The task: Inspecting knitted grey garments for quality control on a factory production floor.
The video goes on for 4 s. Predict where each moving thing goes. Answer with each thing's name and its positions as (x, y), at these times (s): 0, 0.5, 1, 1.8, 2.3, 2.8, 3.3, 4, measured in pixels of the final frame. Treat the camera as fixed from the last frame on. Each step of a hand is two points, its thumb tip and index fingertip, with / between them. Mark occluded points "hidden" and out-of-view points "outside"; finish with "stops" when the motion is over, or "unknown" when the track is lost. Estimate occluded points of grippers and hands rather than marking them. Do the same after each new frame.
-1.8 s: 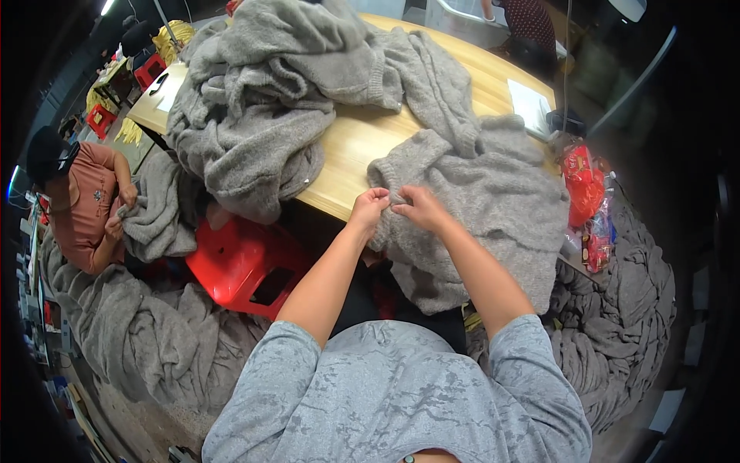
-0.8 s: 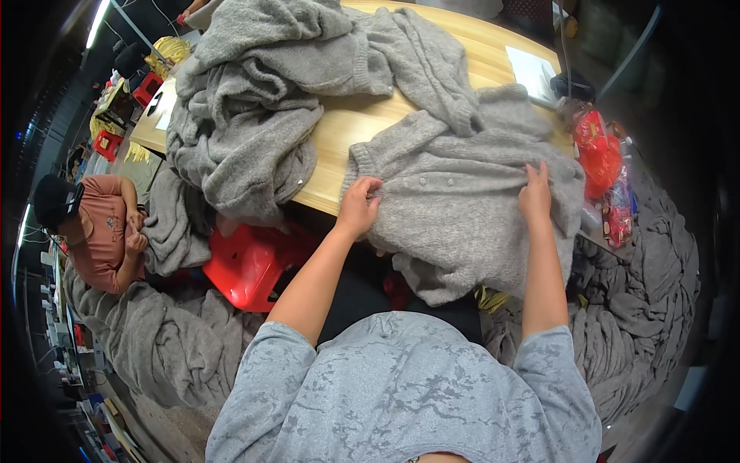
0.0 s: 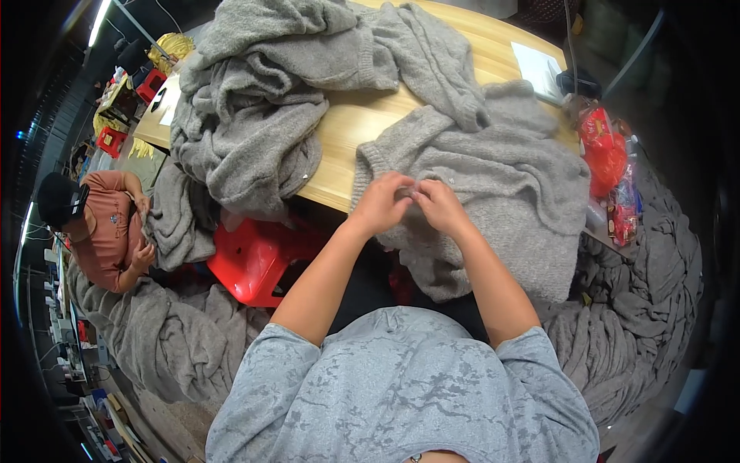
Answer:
grey knitted buttoned cardigan: (474, 191) (475, 189) (475, 189) (482, 189) (486, 185) (496, 183) (490, 192) (483, 190)
left hand: (401, 195)/(407, 182) (408, 206)/(405, 201) (403, 218)/(404, 211) (407, 215)/(407, 208) (403, 209)/(403, 199) (395, 202)/(393, 198) (386, 204)/(389, 204) (428, 204)/(432, 191)
right hand: (413, 195)/(417, 196) (415, 210)/(420, 208) (417, 187)/(415, 185) (413, 200)/(417, 202) (409, 195)/(412, 197) (402, 200)/(405, 199) (400, 203)/(400, 201) (458, 216)/(462, 209)

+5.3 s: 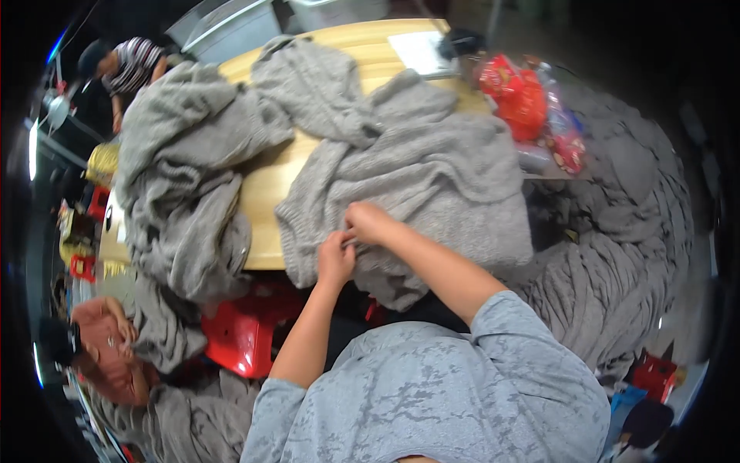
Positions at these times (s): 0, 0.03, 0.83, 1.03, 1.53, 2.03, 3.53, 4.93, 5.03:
left hand: (350, 244)/(351, 236) (349, 244)/(350, 236) (343, 237)/(345, 233) (342, 237)/(345, 234) (340, 241)/(344, 242) (349, 233)/(349, 229) (387, 217)/(383, 218) (375, 246)/(377, 238) (374, 244)/(375, 237)
right hand: (354, 229)/(357, 224) (353, 229)/(356, 224) (347, 235)/(351, 230) (350, 238)/(355, 233) (350, 233)/(352, 232) (398, 224)/(402, 216) (391, 215)/(393, 220) (380, 231)/(383, 229) (380, 230)/(385, 228)

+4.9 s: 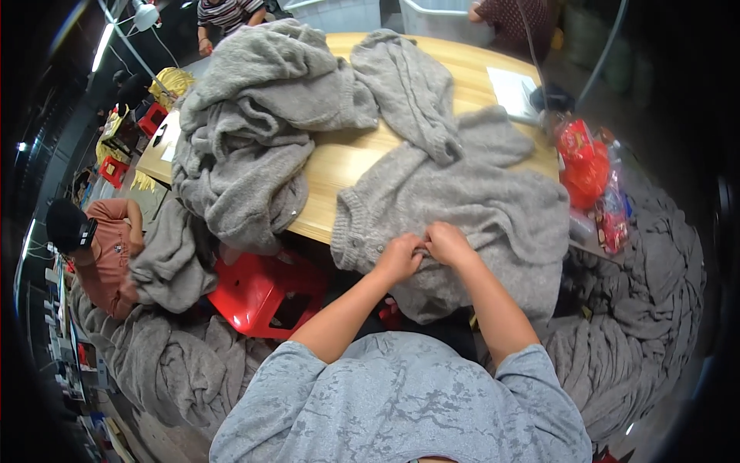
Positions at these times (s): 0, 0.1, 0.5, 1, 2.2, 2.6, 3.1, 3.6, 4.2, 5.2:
grey knitted buttoned cardigan: (457, 214) (457, 214) (456, 210) (456, 213) (447, 210) (446, 210) stops
left hand: (418, 254)/(422, 247) (418, 252)/(421, 246) (416, 245)/(418, 237) (419, 248)/(420, 243) (415, 246)/(418, 244) (416, 246)/(418, 244) (416, 249)/(417, 246) (414, 247)/(417, 246) (414, 237)/(415, 240) (412, 237)/(412, 238)

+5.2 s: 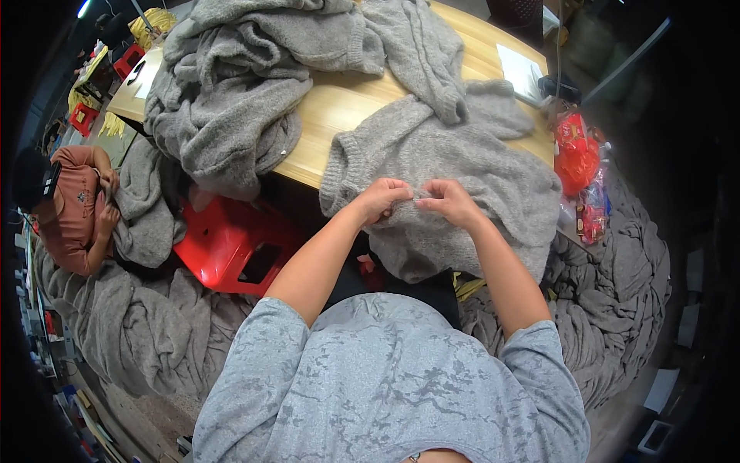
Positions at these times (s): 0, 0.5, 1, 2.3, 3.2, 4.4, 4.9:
right hand: (419, 204)/(421, 197) (417, 206)/(421, 199) (427, 198)/(425, 196) (426, 197)/(424, 194) stops

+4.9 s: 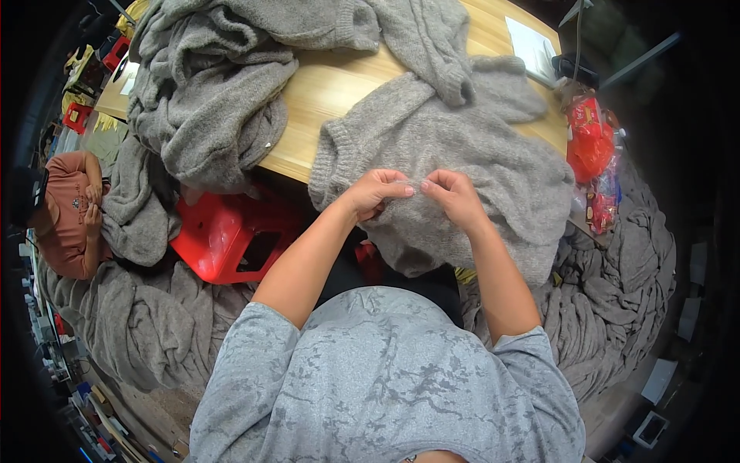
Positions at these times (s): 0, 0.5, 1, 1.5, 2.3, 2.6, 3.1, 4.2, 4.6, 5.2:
left hand: (408, 188)/(407, 188) (405, 193)/(405, 187) (403, 190)/(405, 186) (400, 179)/(406, 180) (406, 185)/(405, 185) (404, 194)/(408, 185) (402, 183)/(411, 175) (310, 182)/(302, 169) (380, 200)/(380, 186) (404, 210)/(400, 198)
right hand: (422, 185)/(424, 190) (420, 191)/(423, 189) (417, 194)/(420, 191) (420, 190)/(418, 189) (424, 188)/(422, 182) (425, 185)/(422, 182) (444, 198)/(447, 175) (482, 214)/(478, 197) (422, 203)/(423, 188) (414, 200)/(414, 195)

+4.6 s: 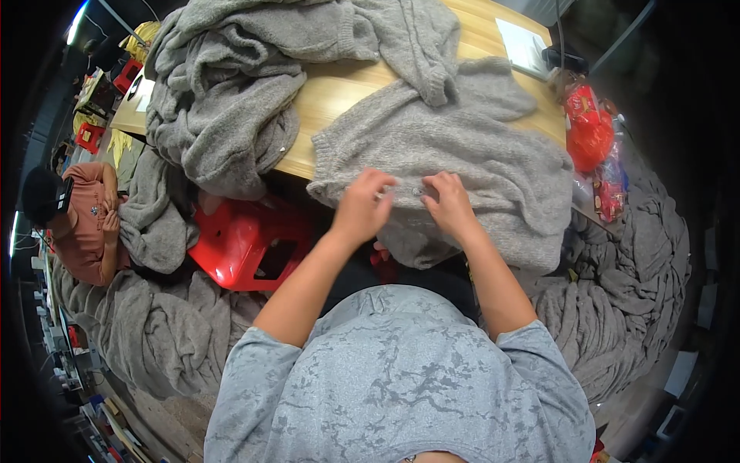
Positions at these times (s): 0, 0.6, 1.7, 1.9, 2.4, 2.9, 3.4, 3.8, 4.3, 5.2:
left hand: (387, 193)/(385, 180) (411, 203)/(407, 193) (400, 216)/(408, 210) (406, 208)/(408, 208) (411, 207)/(413, 207) (410, 213)/(413, 203) (408, 213)/(414, 201) (407, 207)/(412, 201) (404, 207)/(406, 202) (403, 213)/(408, 203)
right hand: (428, 196)/(427, 182) (419, 194)/(420, 190) (428, 219)/(429, 213) (427, 213)/(430, 208) (429, 198)/(428, 205) stops

